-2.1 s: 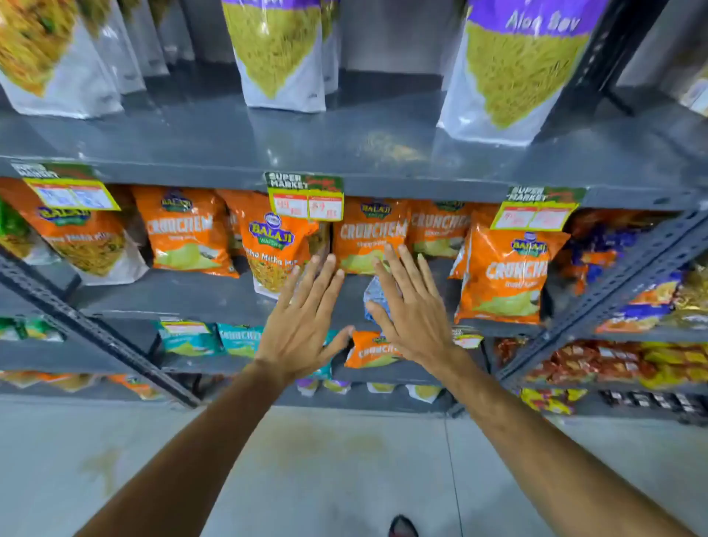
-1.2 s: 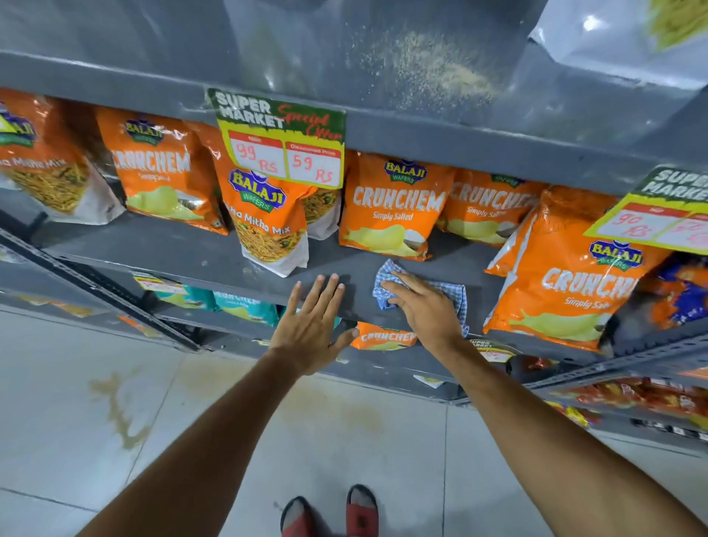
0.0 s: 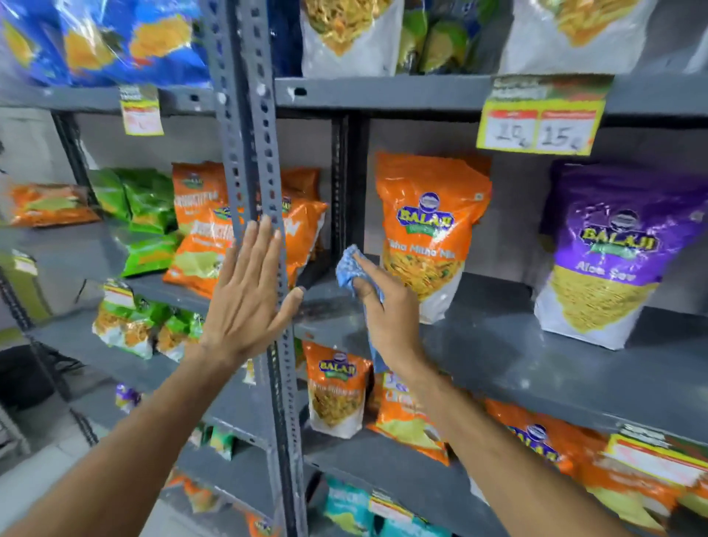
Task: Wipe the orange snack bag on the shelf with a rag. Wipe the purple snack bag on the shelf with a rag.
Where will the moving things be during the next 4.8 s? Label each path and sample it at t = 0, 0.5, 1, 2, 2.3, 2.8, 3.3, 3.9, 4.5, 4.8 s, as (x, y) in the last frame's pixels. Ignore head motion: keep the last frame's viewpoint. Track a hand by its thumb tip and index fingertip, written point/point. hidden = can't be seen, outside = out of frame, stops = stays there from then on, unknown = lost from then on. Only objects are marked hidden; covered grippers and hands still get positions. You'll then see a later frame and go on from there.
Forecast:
blue checkered rag: (354, 275) (343, 256) (367, 277) (368, 265) (361, 277) (381, 331) (447, 353) (481, 289) (524, 317) (486, 343)
left hand: (298, 284)/(272, 232) (294, 243)/(272, 205) (295, 245)/(272, 207) (293, 246)/(270, 210) (292, 246)/(270, 208) (326, 302)/(321, 262) (391, 340)/(357, 308) stops
right hand: (356, 281)/(358, 256) (348, 242)/(349, 242) (330, 271)/(333, 271) (340, 254)/(349, 258) (321, 268)/(328, 274) (331, 332)/(329, 322) (448, 351)/(433, 331) (482, 276)/(478, 269) (467, 298)/(459, 295) (486, 344)/(471, 324)

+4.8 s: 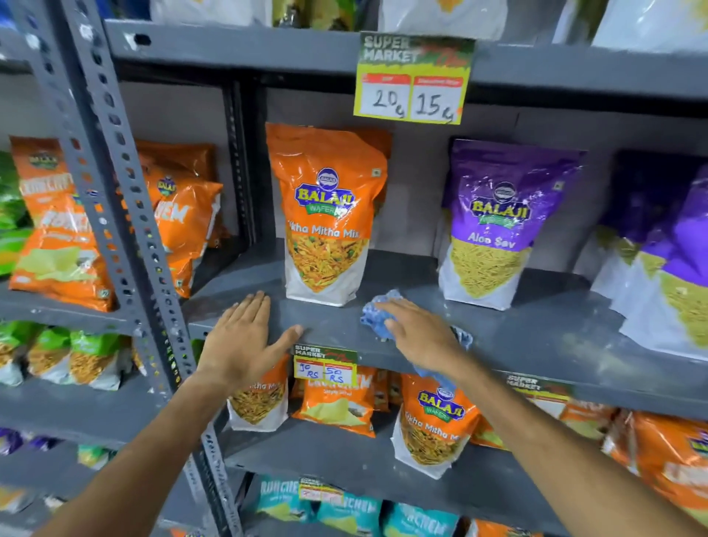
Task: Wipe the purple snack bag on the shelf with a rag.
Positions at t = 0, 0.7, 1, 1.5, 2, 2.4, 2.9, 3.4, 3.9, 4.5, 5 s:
blue checkered rag: (387, 319) (390, 280) (425, 268) (385, 295) (487, 338) (586, 350) (539, 292) (545, 300) (586, 380) (552, 324) (572, 289)
left hand: (297, 326)/(263, 296) (297, 323)/(266, 292) (296, 324)/(266, 292) (313, 344)/(294, 313) (452, 368)/(426, 305) (486, 375)/(455, 309) (482, 375)/(454, 308) (485, 376)/(456, 310) (488, 377)/(457, 314) (485, 373)/(455, 310) (483, 374)/(455, 307)
right hand: (393, 319)/(379, 301) (382, 269)/(386, 264) (373, 254)/(384, 256) (387, 296)/(384, 286) (478, 329)/(476, 310) (564, 316)/(562, 301) (529, 271)/(526, 273) (520, 283)/(513, 278) (575, 358)/(556, 336) (557, 318)/(552, 301) (511, 265)/(514, 265)

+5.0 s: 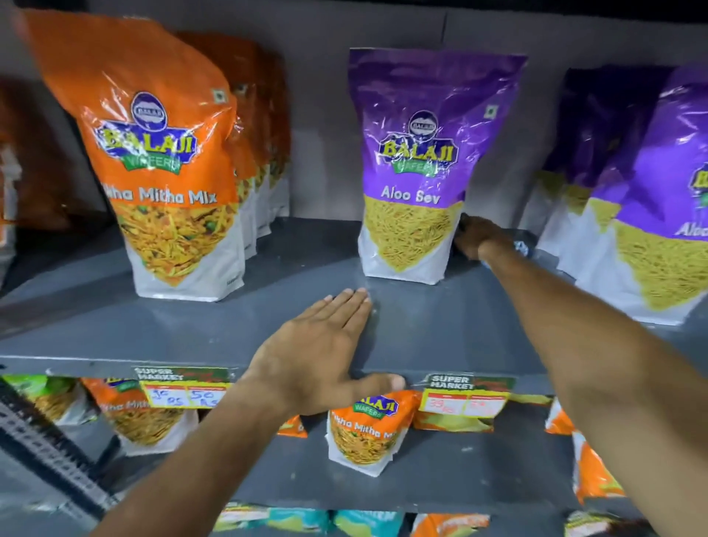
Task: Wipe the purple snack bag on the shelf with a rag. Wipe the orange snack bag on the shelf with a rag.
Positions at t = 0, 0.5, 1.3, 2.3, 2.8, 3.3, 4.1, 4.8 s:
blue checkered rag: (518, 248) (476, 268) (673, 372) (648, 247) (700, 296) outside (677, 267) outside
left hand: (399, 381)/(369, 288) (401, 383)/(374, 293) (627, 427)/(545, 316) (644, 388)/(564, 289) (673, 390)/(572, 293) (665, 390)/(563, 294) (658, 387)/(570, 289) (673, 393)/(570, 294)
right hand: (449, 225)/(455, 225) (483, 271)/(484, 265) (679, 369)/(663, 337) (645, 240)/(623, 230) (687, 284)/(658, 267) outside (671, 260)/(647, 248) (705, 292)/(675, 278)

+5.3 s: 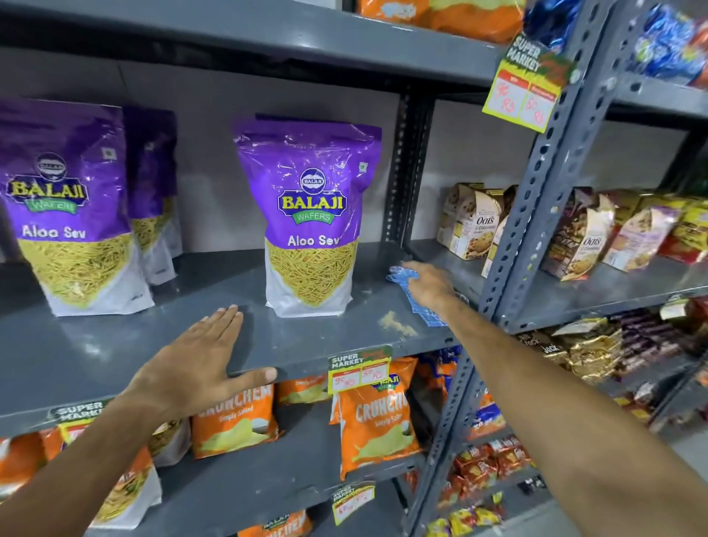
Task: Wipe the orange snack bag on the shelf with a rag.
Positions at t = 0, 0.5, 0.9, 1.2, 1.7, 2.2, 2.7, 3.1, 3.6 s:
blue checkered rag: (414, 292) (414, 300) (413, 331) (406, 334) (343, 345) (225, 342) (161, 380) (188, 485) (256, 491)
left hand: (270, 373)/(239, 307) (268, 374)/(240, 307) (268, 373)/(240, 308) (267, 375)/(240, 307) (266, 377)/(237, 309) (108, 423)/(73, 343) (100, 420)/(60, 349) (153, 534)/(128, 467) (225, 533)/(207, 500)
right hand: (418, 281)/(403, 263) (416, 285)/(396, 268) (405, 317)/(380, 307) (400, 315)/(375, 297) (352, 345)/(338, 316) (231, 327)/(212, 299) (150, 360)/(110, 347) (219, 484)/(166, 485) (269, 490)/(241, 475)

